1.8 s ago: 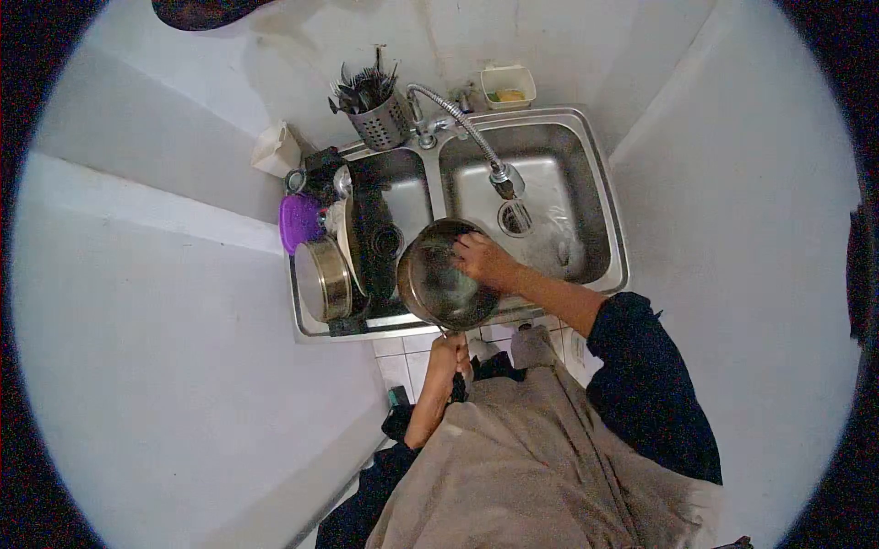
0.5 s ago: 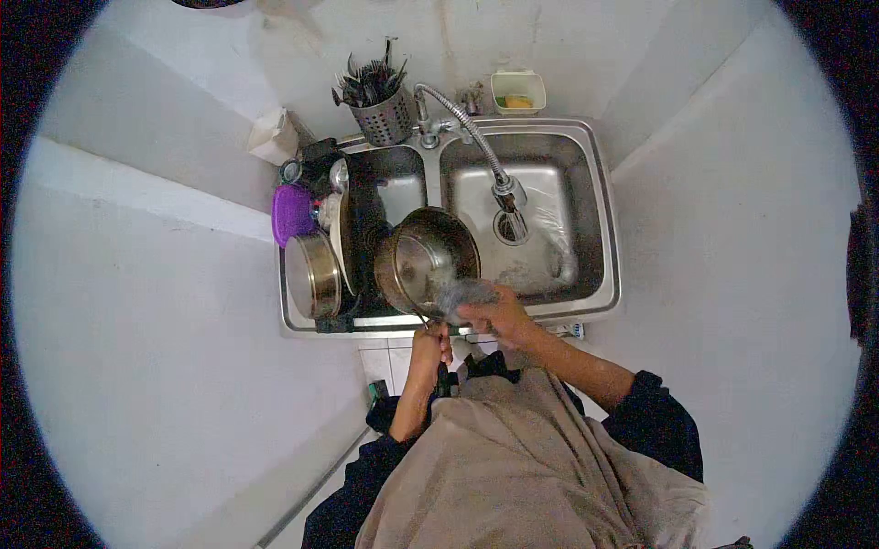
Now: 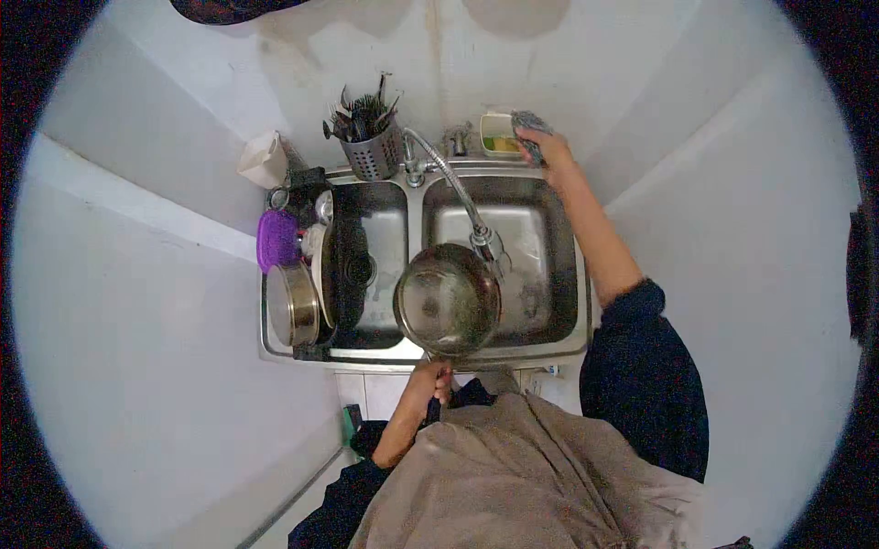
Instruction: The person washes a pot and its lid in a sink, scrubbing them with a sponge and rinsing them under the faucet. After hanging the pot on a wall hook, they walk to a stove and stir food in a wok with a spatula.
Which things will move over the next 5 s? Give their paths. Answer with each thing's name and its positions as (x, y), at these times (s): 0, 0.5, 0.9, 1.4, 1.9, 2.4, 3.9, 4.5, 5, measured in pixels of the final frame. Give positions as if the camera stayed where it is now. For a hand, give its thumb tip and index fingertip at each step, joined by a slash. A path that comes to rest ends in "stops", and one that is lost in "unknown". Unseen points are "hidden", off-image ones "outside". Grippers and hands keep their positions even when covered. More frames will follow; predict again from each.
steel saucepan with black handle: (448, 299) (491, 281) (508, 284) (496, 280) (487, 287) (484, 287) (483, 287) (488, 281) (490, 273)
grey steel wool scrubber: (530, 135) (498, 137) stops
left hand: (445, 362)/(445, 373) (492, 334)/(490, 343) (504, 327)/(501, 341) (505, 326)/(500, 331) (489, 337)/(489, 343) (481, 335)/(481, 343) (481, 336)/(481, 343) (488, 329)/(488, 338) (473, 315)/(464, 313)
right hand: (521, 128)/(520, 132) (516, 243)/(507, 248) (483, 259)/(472, 267) (498, 261)/(493, 261) (504, 282)/(490, 287) (483, 277)/(479, 265) (484, 285)/(482, 267) (467, 290)/(464, 281) (516, 269)/(503, 268)

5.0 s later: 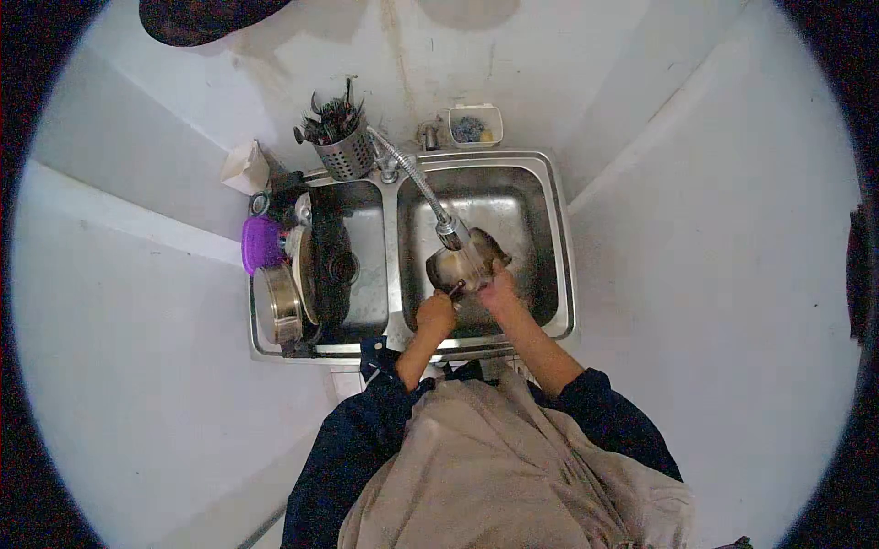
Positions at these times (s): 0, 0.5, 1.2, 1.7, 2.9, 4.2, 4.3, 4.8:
steel saucepan with black handle: (466, 264) (470, 278) (454, 278) (460, 281) (466, 270) (458, 273) (462, 274) (473, 274)
left hand: (449, 306)/(441, 304) (460, 328)/(462, 333) (451, 330)/(447, 337) (456, 333)/(454, 336) (455, 316)/(461, 321) (459, 347)/(448, 338) (458, 352)/(445, 335) (456, 357)/(443, 334)
right hand: (492, 259)/(480, 258) (459, 293)/(455, 291) (460, 280)/(459, 266) (456, 276)/(452, 256) (482, 308)/(488, 298) (485, 297)/(491, 292) (478, 276)/(480, 268) (453, 275)/(454, 268)

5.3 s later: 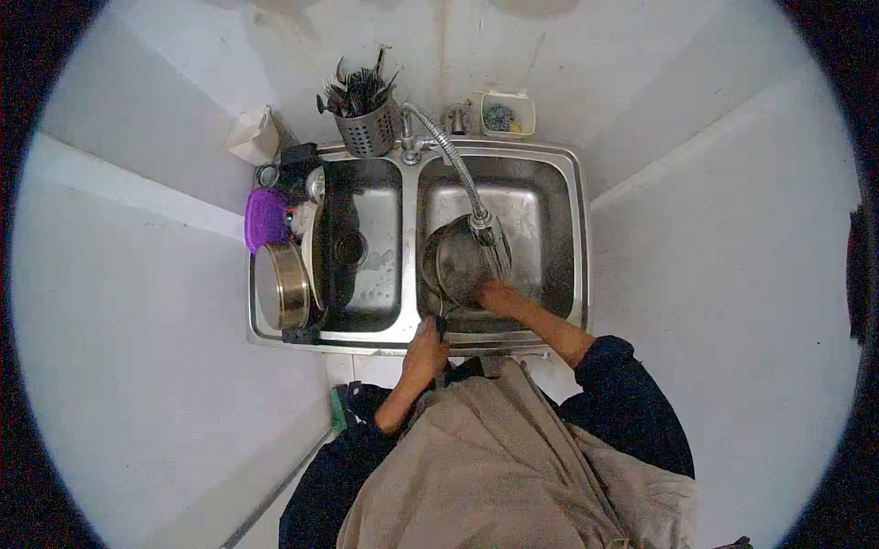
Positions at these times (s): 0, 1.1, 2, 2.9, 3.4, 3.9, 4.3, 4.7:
steel saucepan with black handle: (466, 262) (534, 296) (482, 270) (496, 263) (553, 239) (566, 232) (540, 280) (524, 302)
left hand: (443, 344)/(432, 326) (494, 351)/(488, 346) (465, 356)/(453, 338) (462, 349)/(451, 325) (483, 299)/(477, 281) (490, 283)/(479, 271) (455, 322)/(448, 312) (413, 319)/(432, 306)
right hand: (481, 301)/(480, 292) (502, 298)/(509, 280) (494, 268)/(493, 255) (477, 293)/(473, 281) (543, 278)/(538, 269) (548, 262)/(549, 258) (510, 282)/(515, 270) (513, 284)/(524, 273)

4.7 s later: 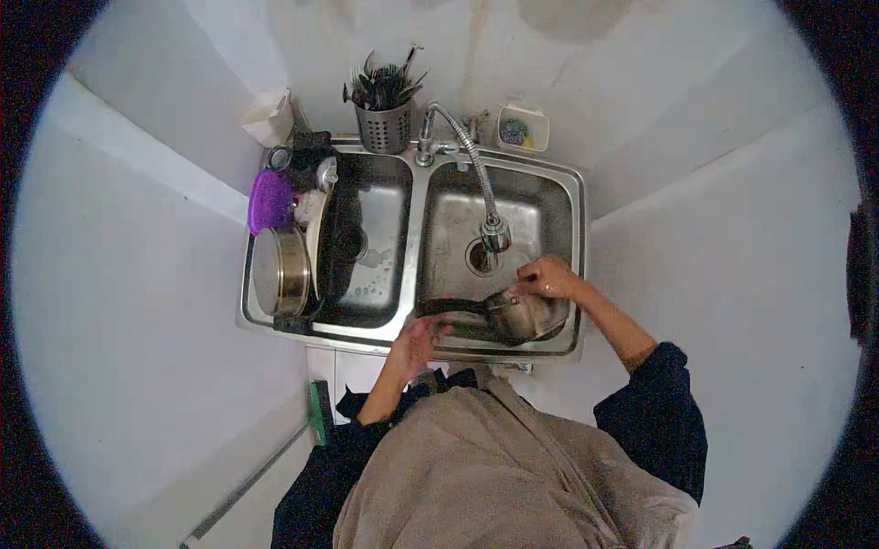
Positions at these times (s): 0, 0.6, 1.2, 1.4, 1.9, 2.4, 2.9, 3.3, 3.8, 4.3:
steel saucepan with black handle: (525, 310) (482, 302) (473, 290) (486, 288) (525, 296) (526, 291) (523, 263) (528, 269) (542, 278) (517, 278)
grey steel wool scrubber: (514, 132) (514, 132) (546, 115) (590, 192) (554, 252) (543, 256) (578, 248) (555, 253) (553, 240) (550, 162)
left hand: (416, 317)/(435, 306) (460, 282)/(461, 277) (474, 282)/(476, 283) (509, 287)/(500, 283) (549, 284)/(546, 269) (540, 283)/(537, 265) (535, 266)/(539, 248) (537, 275)/(543, 255) (545, 273)/(542, 251) (519, 260)/(512, 259)
right hand: (516, 292)/(527, 283) (550, 191)/(550, 194) (564, 118)/(566, 113) (609, 189)/(595, 185) (541, 254)/(557, 245) (530, 255)/(537, 254) (570, 236)/(573, 240) (540, 249)/(556, 241) (541, 224)/(550, 228) (562, 134)/(558, 137)

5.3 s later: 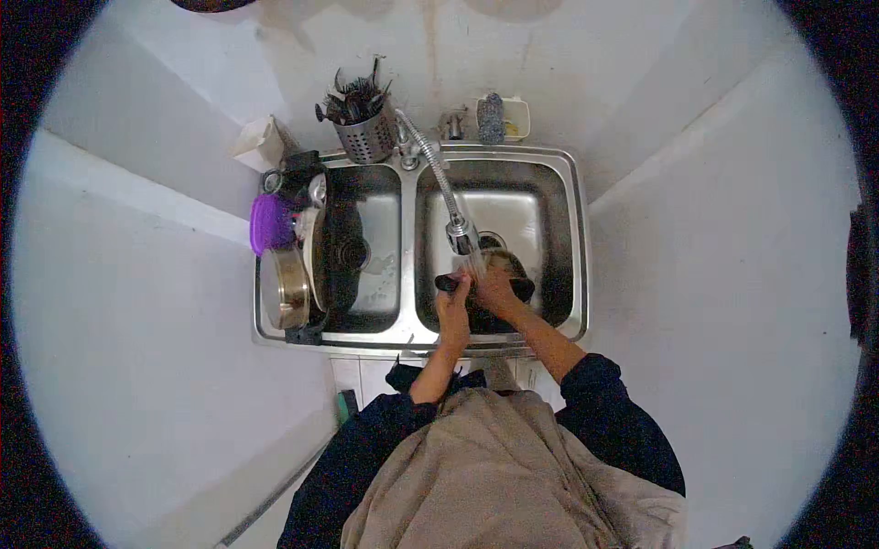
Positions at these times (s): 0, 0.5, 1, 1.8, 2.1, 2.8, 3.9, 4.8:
steel saucepan with black handle: (497, 279) (501, 277) (491, 283) (490, 284) (532, 283) (547, 252) (568, 252) (662, 66)
left hand: (470, 282)/(468, 277) (473, 270)/(469, 260) (417, 285)/(426, 294) (402, 314)/(415, 310) (418, 311)/(426, 309) (437, 171)/(448, 171) (511, 174)/(518, 180) outside
right hand: (473, 284)/(465, 273) (482, 281)/(475, 260) (447, 302)/(434, 288) (534, 267)/(527, 272) (627, 262)/(612, 268) (653, 253)/(639, 241) (694, 76)/(643, 83) (760, 117)/(731, 76)

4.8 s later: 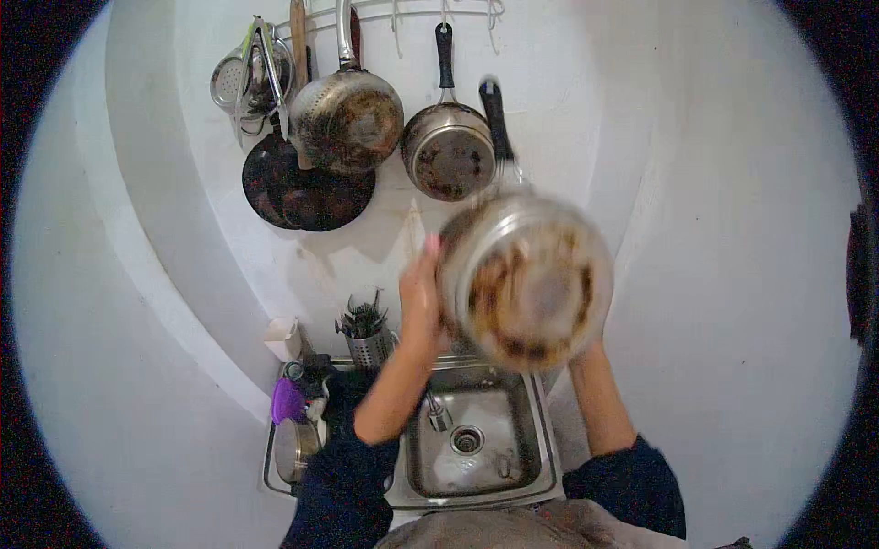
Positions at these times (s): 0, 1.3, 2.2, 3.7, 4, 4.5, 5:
steel saucepan with black handle: (523, 280) (530, 124) (493, 153) hidden hidden hidden hidden
left hand: (432, 237)/(457, 243) (460, 98)/(477, 107) (420, 233)/(419, 232) (426, 452)/(424, 452) (432, 456)/(430, 455) (435, 465)/(436, 464) (448, 457)/(458, 455)
right hand: (584, 275)/(567, 261) (582, 137)/(562, 129) (509, 195)/(498, 190) (422, 357)/(421, 343) (425, 347)/(420, 342) (430, 355)/(428, 342) (416, 348)/(421, 338)

